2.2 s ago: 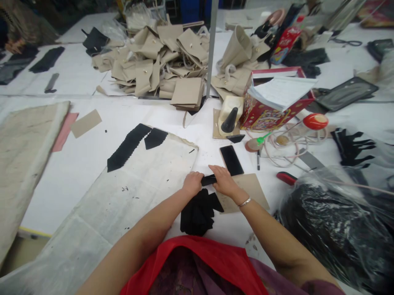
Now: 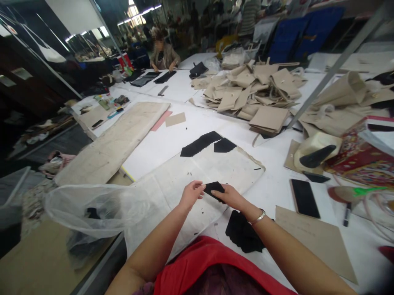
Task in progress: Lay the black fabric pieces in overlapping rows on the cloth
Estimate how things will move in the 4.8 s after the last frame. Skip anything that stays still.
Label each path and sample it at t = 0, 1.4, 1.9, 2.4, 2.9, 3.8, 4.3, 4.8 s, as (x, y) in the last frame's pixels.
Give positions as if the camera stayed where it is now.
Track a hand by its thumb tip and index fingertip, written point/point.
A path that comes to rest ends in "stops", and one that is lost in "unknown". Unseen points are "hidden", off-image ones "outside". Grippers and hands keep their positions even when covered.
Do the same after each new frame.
stack of black fabric pieces: (214, 190) (182, 163) (182, 159) (183, 158) (185, 156) (184, 150) stops
left hand: (206, 186)/(204, 186) (184, 167)/(184, 166) (180, 160)/(181, 160) (180, 159)/(182, 160) (182, 157)/(183, 157) (181, 153)/(183, 153) (181, 155)/(183, 155) (180, 156)/(183, 155)
right hand: (212, 191)/(213, 194) (186, 165)/(188, 167) (183, 160)/(186, 160) (183, 157)/(183, 157) (184, 157)/(185, 156) (186, 149)/(185, 150) (191, 151)/(190, 152) (190, 151)/(191, 152)

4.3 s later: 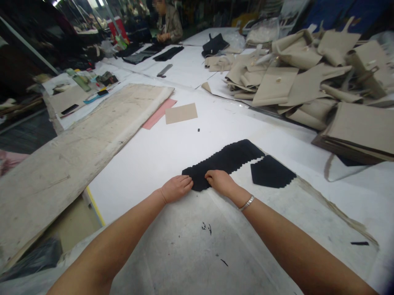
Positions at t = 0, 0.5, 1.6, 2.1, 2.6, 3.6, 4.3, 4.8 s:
left hand: (189, 187)/(193, 185) (188, 189)/(193, 186) (187, 190)/(192, 186) (185, 190)/(190, 186) (187, 190)/(189, 188) stops
right hand: (209, 179)/(205, 180) (207, 179)/(207, 179) (205, 180)/(204, 181) (205, 179)/(204, 180) (206, 178)/(204, 178) (198, 178)/(199, 179) stops

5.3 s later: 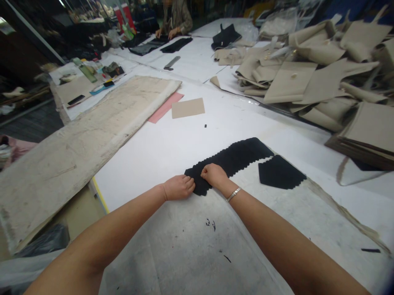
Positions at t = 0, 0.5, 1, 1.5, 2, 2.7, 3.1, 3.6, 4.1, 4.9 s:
left hand: (191, 188)/(194, 186) (190, 188)/(193, 185) (189, 188)/(191, 185) (189, 188)/(192, 185) (189, 189)/(193, 184) (187, 192)/(192, 185) (186, 192)/(191, 186) stops

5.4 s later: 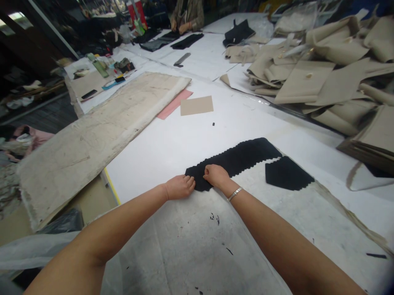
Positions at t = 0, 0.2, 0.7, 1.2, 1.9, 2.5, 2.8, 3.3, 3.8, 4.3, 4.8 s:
left hand: (191, 187)/(194, 183) (190, 188)/(194, 183) (188, 188)/(192, 183) (189, 189)/(193, 185) (188, 189)/(193, 185) (186, 190)/(192, 186) (187, 191)/(192, 186) (187, 190)/(192, 186) (185, 191)/(190, 187) stops
right hand: (206, 176)/(206, 176) (207, 176)/(206, 176) (207, 176)/(206, 176) (207, 176)/(206, 175) (202, 177)/(203, 178) (203, 177)/(203, 177) (202, 177)/(202, 177) (199, 178)/(202, 176) (199, 178)/(202, 174) (194, 178)/(202, 174) (195, 179)/(202, 173)

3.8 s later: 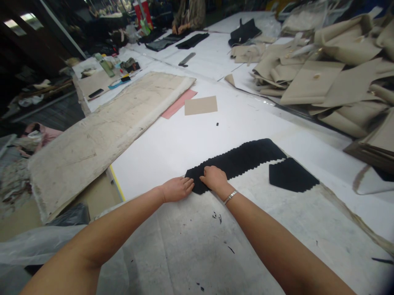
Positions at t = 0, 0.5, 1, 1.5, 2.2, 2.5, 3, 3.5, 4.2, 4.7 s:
left hand: (188, 190)/(193, 186) (187, 190)/(193, 186) (185, 191)/(191, 187) (185, 191)/(191, 187) (182, 192)/(189, 188) (181, 194)/(189, 188) (186, 198)/(189, 188) outside/(249, 279) outside outside
right hand: (202, 177)/(206, 174) (197, 177)/(205, 173) (198, 178)/(205, 172) (195, 178)/(205, 172) (195, 179)/(205, 171) (195, 179)/(205, 172) (227, 180)/(229, 179) outside outside outside

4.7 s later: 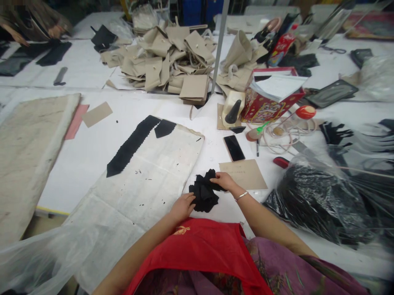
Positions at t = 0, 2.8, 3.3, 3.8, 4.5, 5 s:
stack of black fabric pieces: (206, 188) hidden (107, 239) (112, 225) (150, 196) (148, 188)

